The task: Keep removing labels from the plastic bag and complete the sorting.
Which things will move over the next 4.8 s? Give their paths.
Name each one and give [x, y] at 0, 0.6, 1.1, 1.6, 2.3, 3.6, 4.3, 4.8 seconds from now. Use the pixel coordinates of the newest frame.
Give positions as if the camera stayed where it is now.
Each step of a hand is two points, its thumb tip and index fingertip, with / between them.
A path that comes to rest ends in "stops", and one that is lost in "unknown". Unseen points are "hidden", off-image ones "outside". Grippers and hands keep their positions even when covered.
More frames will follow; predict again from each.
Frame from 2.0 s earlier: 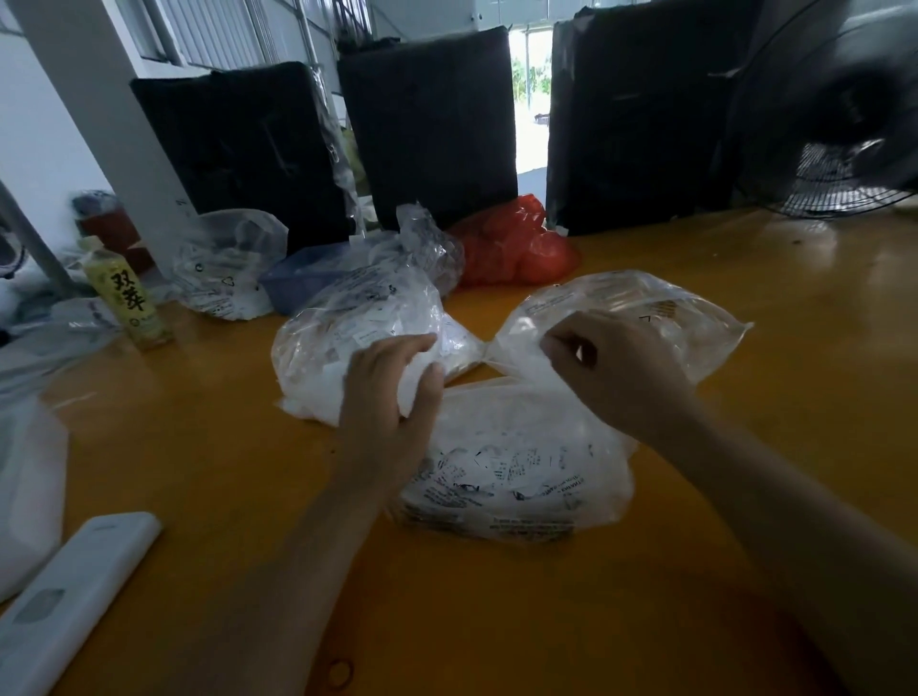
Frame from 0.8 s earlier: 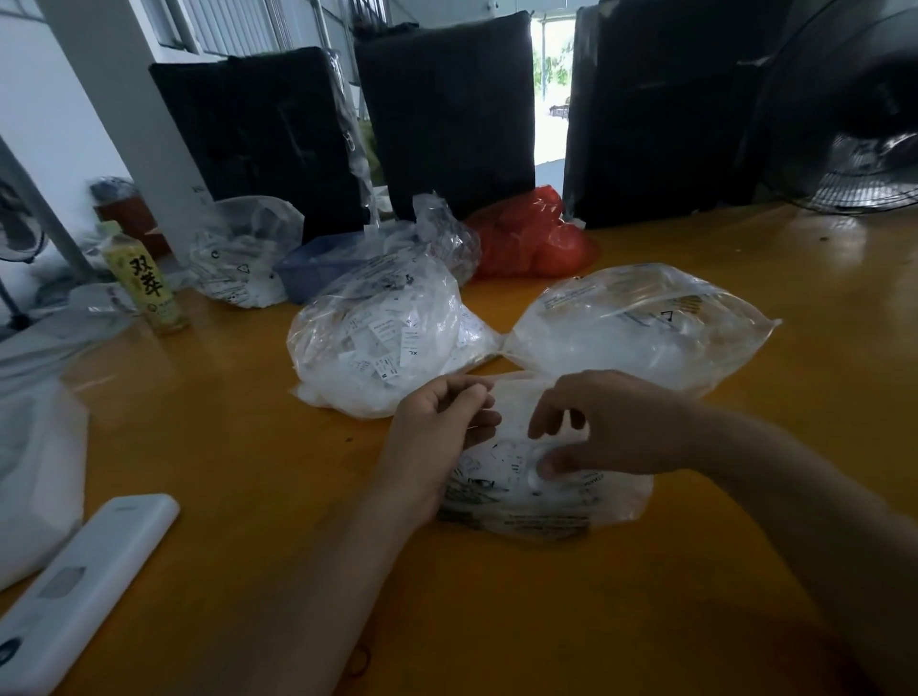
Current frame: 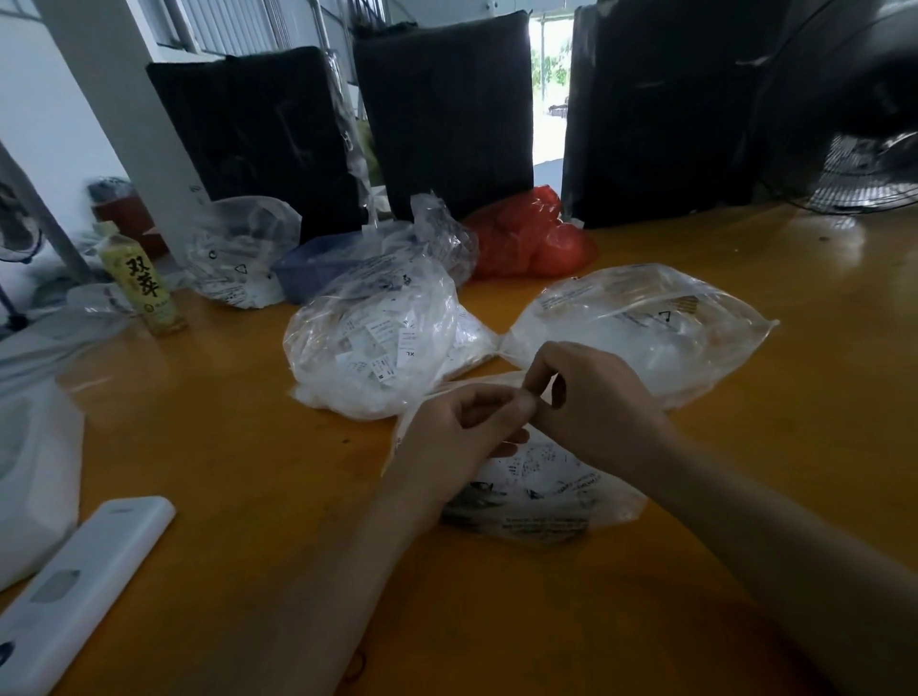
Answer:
small clear plastic pouch: [524, 399] [499, 381] [474, 376] [475, 378] [486, 372] [489, 391] [493, 395] [497, 397]
white printed label: hidden hidden hidden hidden [531, 347] [525, 369] [520, 379] [523, 360]
left hand: [527, 394]/[526, 393] [480, 383]/[492, 382] [467, 371]/[462, 373] [467, 374]/[468, 370] [481, 370]/[487, 369] [495, 383]/[499, 372] [489, 378]/[496, 381] [503, 396]/[503, 383]
right hand: [516, 398]/[529, 392] [522, 365]/[532, 387] [510, 387]/[520, 391] [498, 451]/[492, 437] [551, 340]/[550, 315] [546, 350]/[539, 346] [540, 358]/[533, 355] [546, 347]/[539, 339]

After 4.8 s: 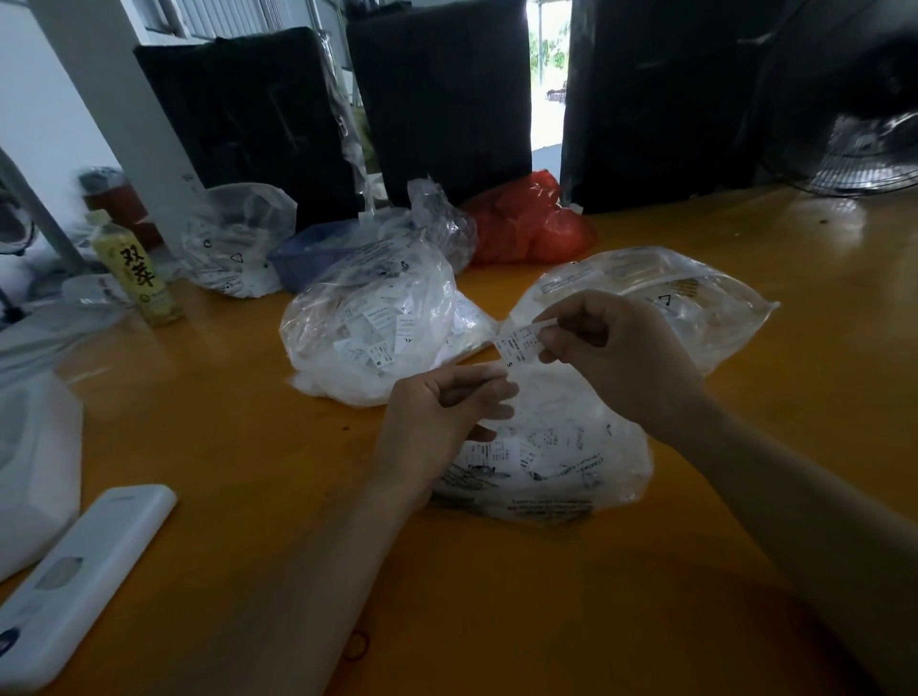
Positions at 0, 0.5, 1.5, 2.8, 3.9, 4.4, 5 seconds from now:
small clear plastic pouch: [496, 382] [492, 374] [499, 380] [496, 371] [499, 391] [463, 330] hidden
white printed label: [522, 344] [522, 349] [520, 357] [527, 326] [503, 396] [460, 333] hidden
left hand: [503, 380]/[503, 368] [483, 354]/[499, 360] [492, 362]/[510, 374] [491, 375]/[497, 358] [496, 360]/[509, 350] [456, 348]/[442, 311] [397, 330]/[408, 315]
right hand: [546, 330]/[539, 323] [548, 332]/[541, 326] [543, 336]/[533, 333] [557, 315]/[558, 306] [518, 370]/[504, 357] [568, 308]/[556, 307] [642, 337]/[632, 341]

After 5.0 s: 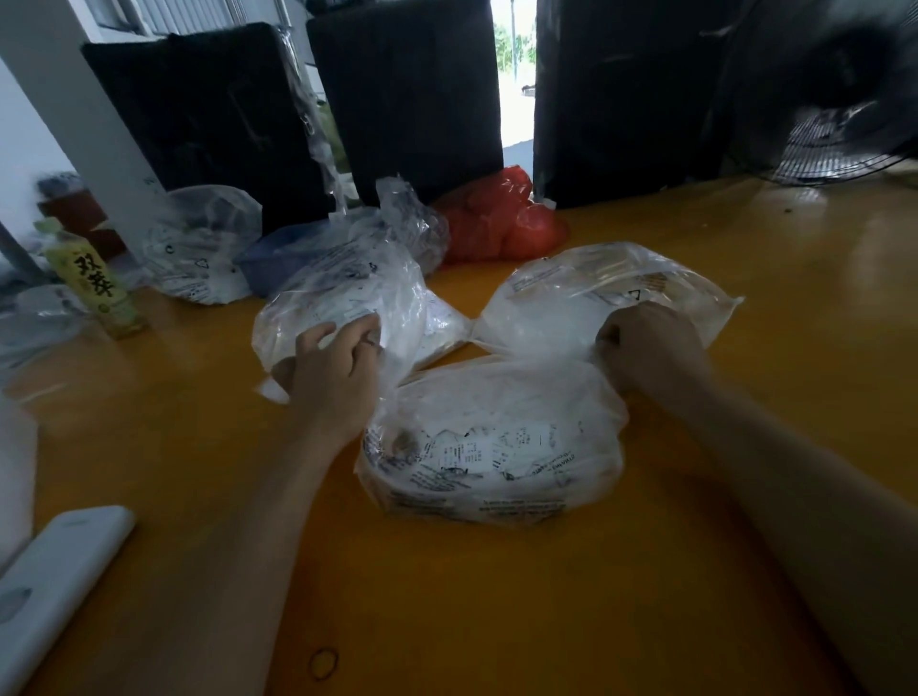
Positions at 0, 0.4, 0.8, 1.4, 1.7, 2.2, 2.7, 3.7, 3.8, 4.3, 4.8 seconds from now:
small clear plastic pouch: hidden hidden hidden [513, 325] [474, 363] [477, 375] [468, 377] [451, 368] [451, 367] [451, 366] [458, 370]
white printed label: hidden hidden hidden hidden hidden hidden hidden hidden hidden [492, 330] [484, 350]
left hand: [364, 334]/[376, 318] [383, 337]/[397, 315] [431, 359]/[463, 354] [446, 346]/[471, 333] [468, 341]/[488, 338] [476, 371]/[483, 366] [459, 370]/[475, 384] [441, 367]/[444, 358] [439, 364]/[444, 357] [437, 361]/[444, 357] [453, 364]/[453, 355]
right hand: [613, 332]/[604, 336] [605, 323]/[597, 324] [570, 351]/[573, 338] [540, 284]/[526, 309] [476, 357]/[484, 367] [475, 358]/[498, 360] [480, 349]/[473, 349] [473, 429]/[482, 425] [481, 399]/[495, 400] [510, 320]/[504, 323] [504, 336]/[494, 332]

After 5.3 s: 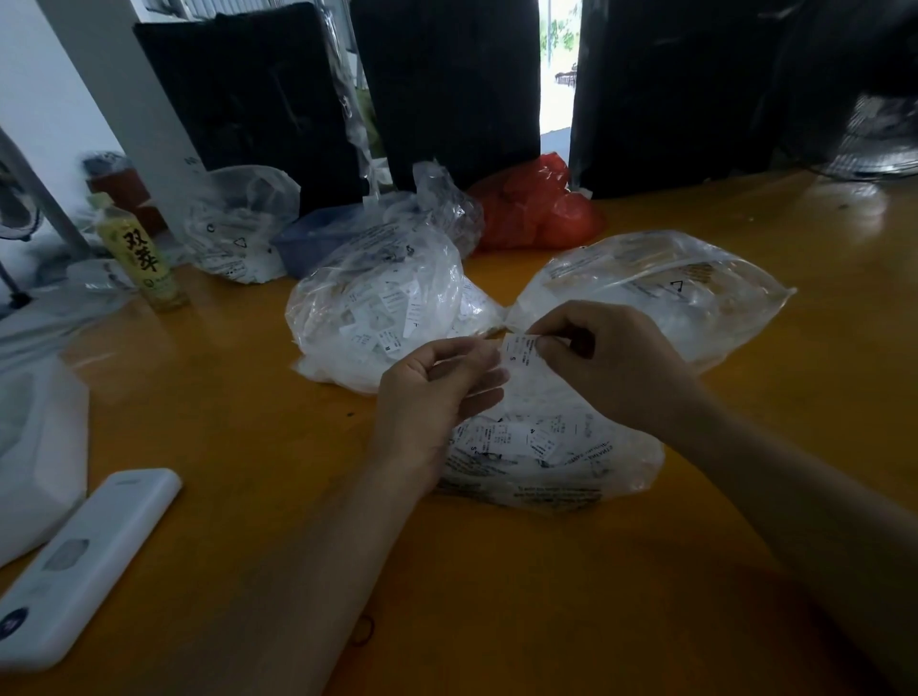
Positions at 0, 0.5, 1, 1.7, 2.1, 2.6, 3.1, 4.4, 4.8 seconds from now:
white printed label: [521, 352] [522, 354] [505, 378] [491, 378] [498, 357] hidden hidden hidden hidden
small clear plastic pouch: hidden hidden hidden hidden hidden hidden hidden [520, 332] [511, 364]
left hand: [492, 344]/[485, 345] [489, 343]/[484, 343] [506, 353]/[501, 345] [494, 345]/[500, 337] [494, 347]/[488, 324] [369, 332]/[382, 318] [399, 323]/[403, 303] [524, 346]/[512, 314] [506, 351]/[499, 351]
right hand: [542, 336]/[528, 331] [540, 338]/[528, 331] [525, 341]/[526, 308] [504, 374]/[509, 364] [522, 339]/[544, 340] [642, 312]/[639, 302] [653, 304]/[656, 309] [542, 348]/[534, 339] [524, 357]/[525, 349]

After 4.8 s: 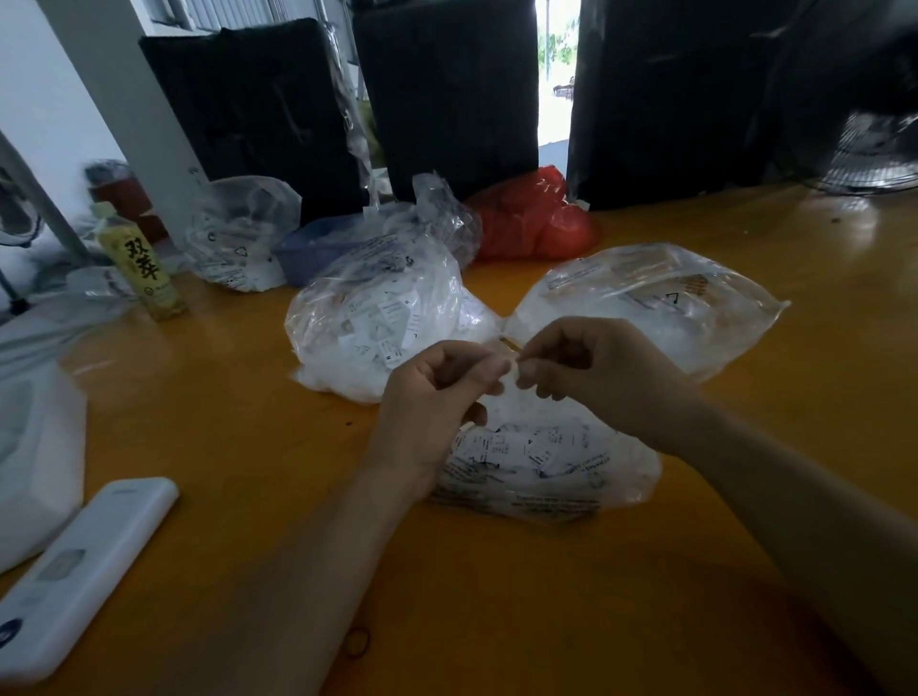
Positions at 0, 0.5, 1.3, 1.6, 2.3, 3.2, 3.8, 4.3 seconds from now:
small clear plastic pouch: [509, 375] [487, 361] [491, 357] [498, 359] [510, 379] [499, 357] hidden hidden
white printed label: hidden hidden [535, 316] [529, 341] [514, 380] [497, 358] hidden hidden
left hand: [504, 362]/[498, 361] [486, 365]/[470, 357] [479, 358]/[485, 348] [492, 360]/[496, 349] [503, 368]/[504, 356] [495, 362]/[488, 332] [374, 342]/[381, 342] [400, 319]/[399, 304]
right hand: [523, 368]/[523, 360] [499, 429]/[504, 415] [565, 306]/[560, 293] [551, 328]/[543, 319] [526, 358]/[514, 332] [528, 348]/[530, 345] [651, 342]/[642, 333] [633, 285]/[622, 296]

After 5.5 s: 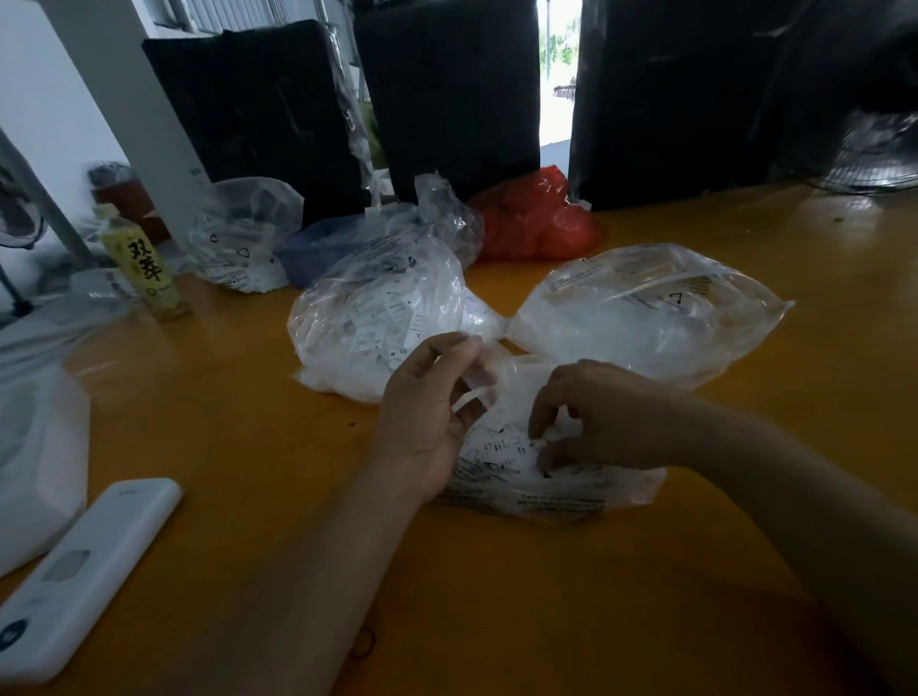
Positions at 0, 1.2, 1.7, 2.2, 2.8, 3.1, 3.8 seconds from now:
small clear plastic pouch: [482, 370] [498, 367] [508, 368] [514, 369] [510, 381] [514, 383] [504, 356]
white printed label: hidden [561, 343] [557, 316] [538, 348] [525, 357] [528, 365] [505, 359]
left hand: [480, 343]/[477, 343] [505, 368]/[496, 359] [516, 370]/[512, 358] [524, 379]/[522, 366] [518, 382]/[508, 366] [517, 376]/[510, 359] [499, 365]/[489, 331]
right hand: [533, 455]/[527, 428] [573, 334]/[559, 325] [549, 326]/[557, 318] [538, 347]/[543, 341] [542, 349]/[534, 345] [530, 372]/[528, 348] [534, 344]/[529, 337]

